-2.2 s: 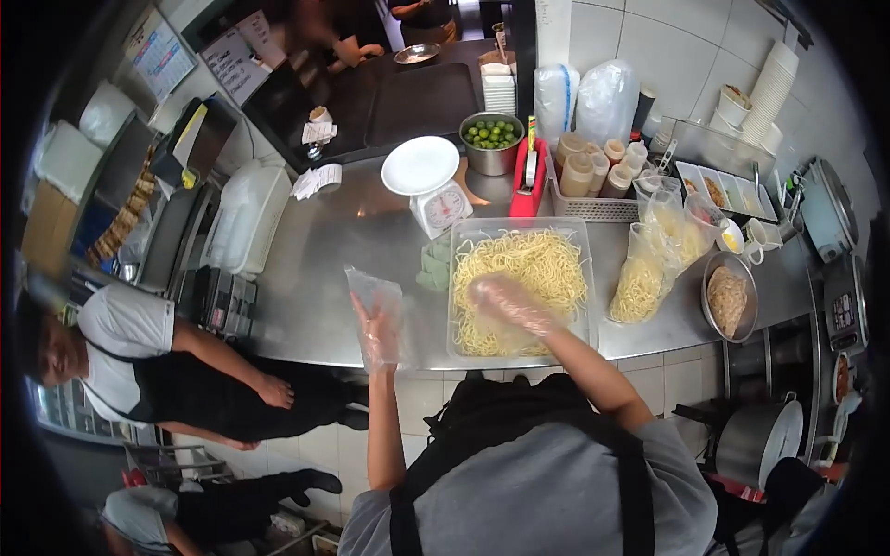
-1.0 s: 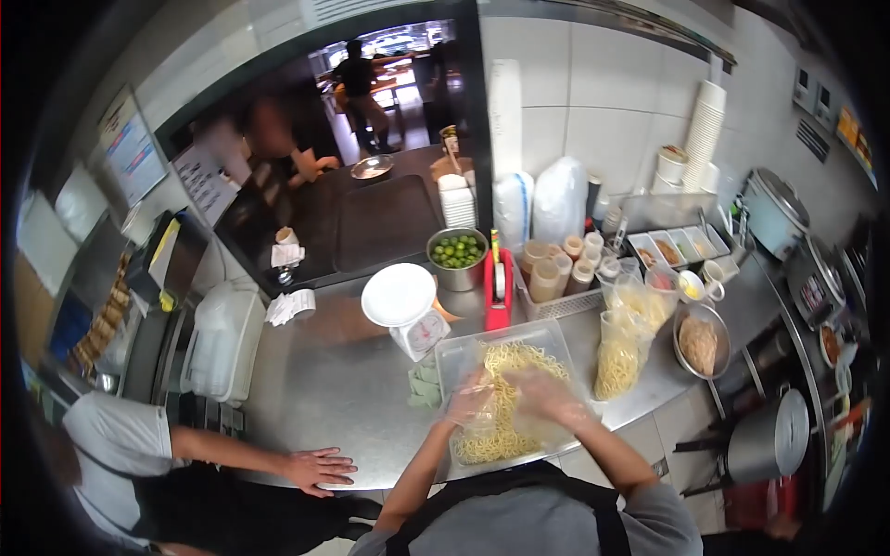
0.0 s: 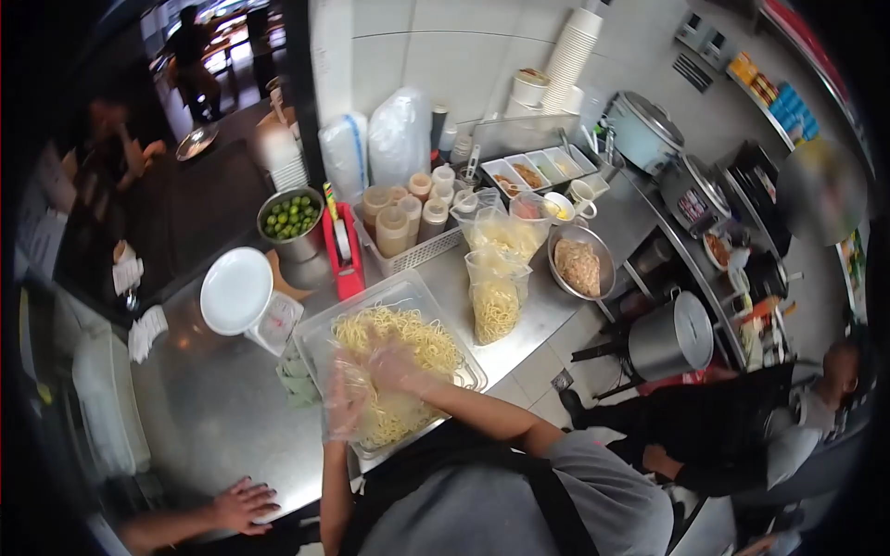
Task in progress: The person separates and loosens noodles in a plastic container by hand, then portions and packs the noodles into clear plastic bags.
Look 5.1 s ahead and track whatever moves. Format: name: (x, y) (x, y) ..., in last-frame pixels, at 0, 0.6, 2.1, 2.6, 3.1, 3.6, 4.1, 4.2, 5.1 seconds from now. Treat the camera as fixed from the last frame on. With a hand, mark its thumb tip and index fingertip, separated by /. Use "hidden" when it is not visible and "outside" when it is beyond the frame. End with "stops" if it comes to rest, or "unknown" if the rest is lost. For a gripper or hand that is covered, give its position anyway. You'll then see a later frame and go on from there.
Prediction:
loose yellow noodles: (395, 373) (389, 386) (393, 390) (409, 378) (415, 386) (403, 372) (399, 376) (399, 376) (394, 366)
empty clear plastic bag: (342, 399) (323, 381) (336, 400) (332, 385) (328, 377) (333, 383) (338, 370) (323, 375) (338, 373)
left hand: (365, 391)/(339, 359) (346, 363)/(325, 341) (342, 381)/(310, 356) (353, 364)/(329, 338) (350, 369)/(347, 353) (360, 376)/(335, 344) (356, 374)/(349, 341) (349, 375)/(335, 336) (339, 352)/(334, 336)
right hand: (373, 368)/(354, 347) (385, 347)/(374, 315) (376, 338)/(354, 319) (425, 378)/(415, 346) (421, 392)/(413, 364) (369, 377)/(362, 358) (552, 385)/(556, 336) (615, 370)/(618, 316) (358, 381)/(347, 347)

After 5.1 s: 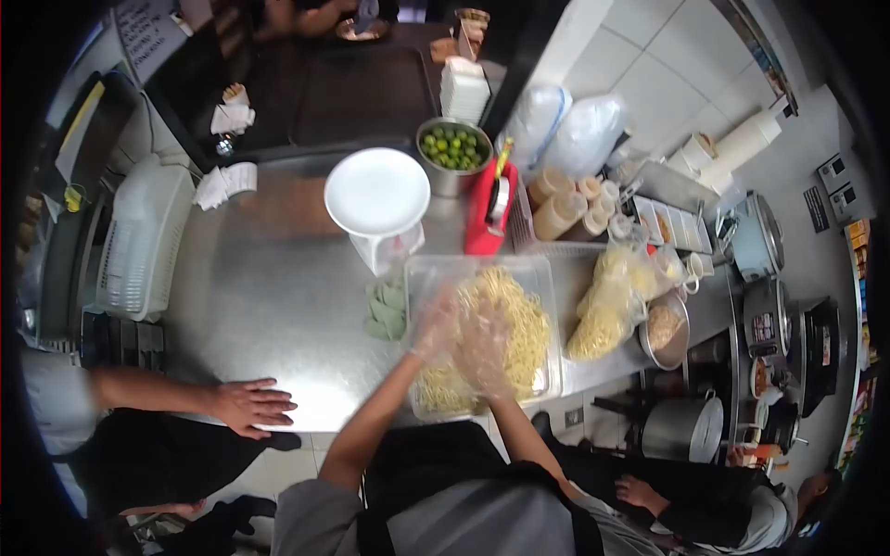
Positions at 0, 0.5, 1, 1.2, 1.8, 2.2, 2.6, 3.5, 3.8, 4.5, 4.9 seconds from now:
empty clear plastic bag: (435, 322) (443, 323) (453, 338) (473, 370) (485, 378) (478, 315) (478, 291) (503, 335) (470, 330) (468, 330) (487, 320)
left hand: (450, 304)/(448, 285) (466, 316)/(463, 291) (452, 328)/(471, 274) (480, 357)/(501, 305) (508, 392)/(470, 340) (517, 374)/(473, 312) (499, 362)/(472, 313) (506, 339)/(470, 312) (551, 398)/(522, 378) (530, 406)/(527, 390) (458, 352)/(473, 324)
right hand: (456, 341)/(465, 305) (468, 351)/(483, 303) (564, 363)/(592, 278) (539, 334)/(554, 262) (492, 391)/(488, 365) (466, 337)/(458, 315) (434, 323)/(432, 290) (637, 352)/(618, 296) (615, 303)/(597, 275) (658, 284)/(646, 246) (490, 336)/(471, 322)

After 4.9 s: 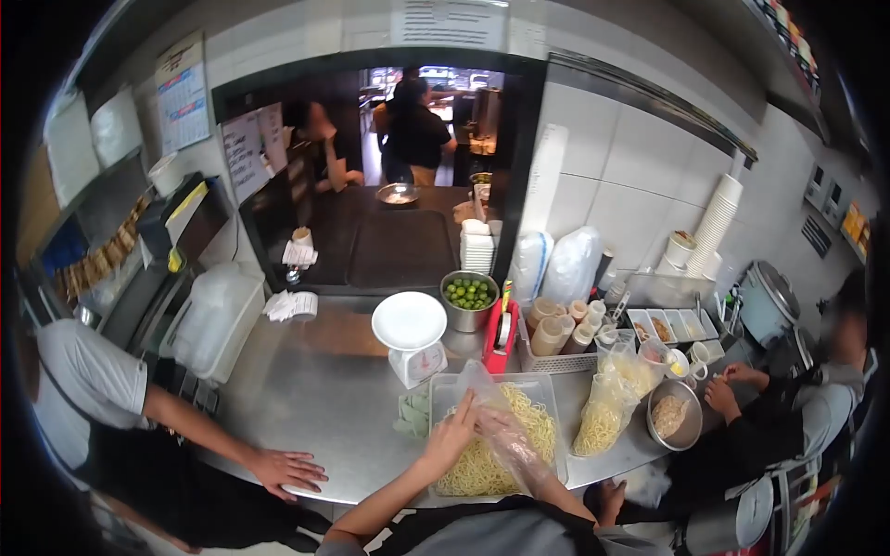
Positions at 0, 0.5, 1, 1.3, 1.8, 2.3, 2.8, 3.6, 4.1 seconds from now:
empty clear plastic bag: (484, 403) (520, 406) (546, 393) (519, 395) (433, 404) (448, 384) (442, 397) (453, 408) (463, 409)
left hand: (463, 428)/(474, 407) (517, 472)/(541, 453) (519, 469)/(554, 455) (473, 414)/(472, 392) (406, 377)/(405, 375) (460, 458)/(462, 432) (468, 480)/(456, 476) (449, 459)/(444, 421) (542, 508)/(611, 470)
right hand: (485, 412)/(472, 405) (511, 391)/(492, 381) (549, 361)/(517, 352) (488, 413)/(500, 371) (491, 491)/(477, 467) (551, 419)/(577, 415) (548, 436)/(578, 440) (452, 462)/(492, 422) unknown

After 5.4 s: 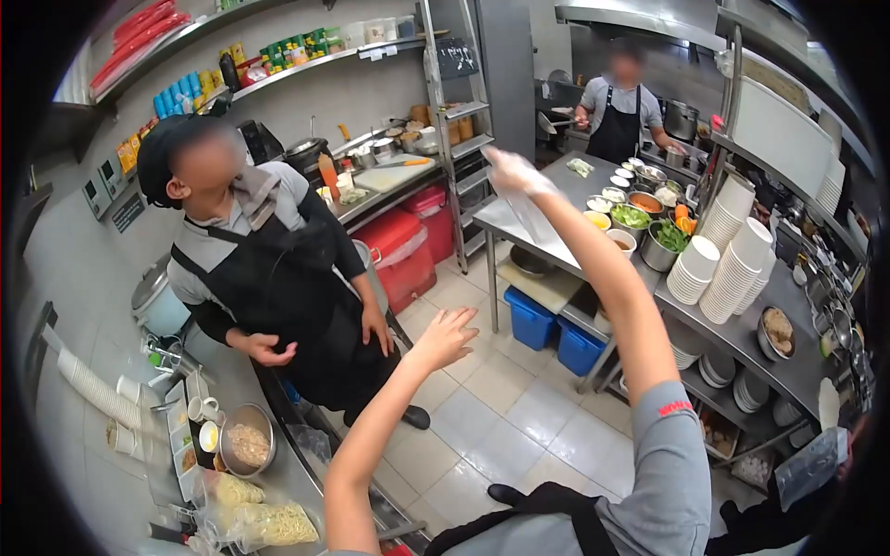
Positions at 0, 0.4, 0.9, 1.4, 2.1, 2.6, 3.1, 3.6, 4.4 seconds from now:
left hand: (469, 352)/(476, 333) (491, 433)/(496, 410) (477, 465)/(480, 433) (593, 527)/(615, 483) (441, 522)/(447, 489) (419, 546)/(404, 513) (342, 554)/(324, 533) outside outside
right hand: (494, 171)/(486, 150) (471, 106)/(482, 104) (491, 109)/(497, 108) (439, 257)/(401, 242) (403, 418)/(374, 416) (424, 428)/(391, 420) (448, 416)/(415, 406) (384, 493)/(359, 497) outside

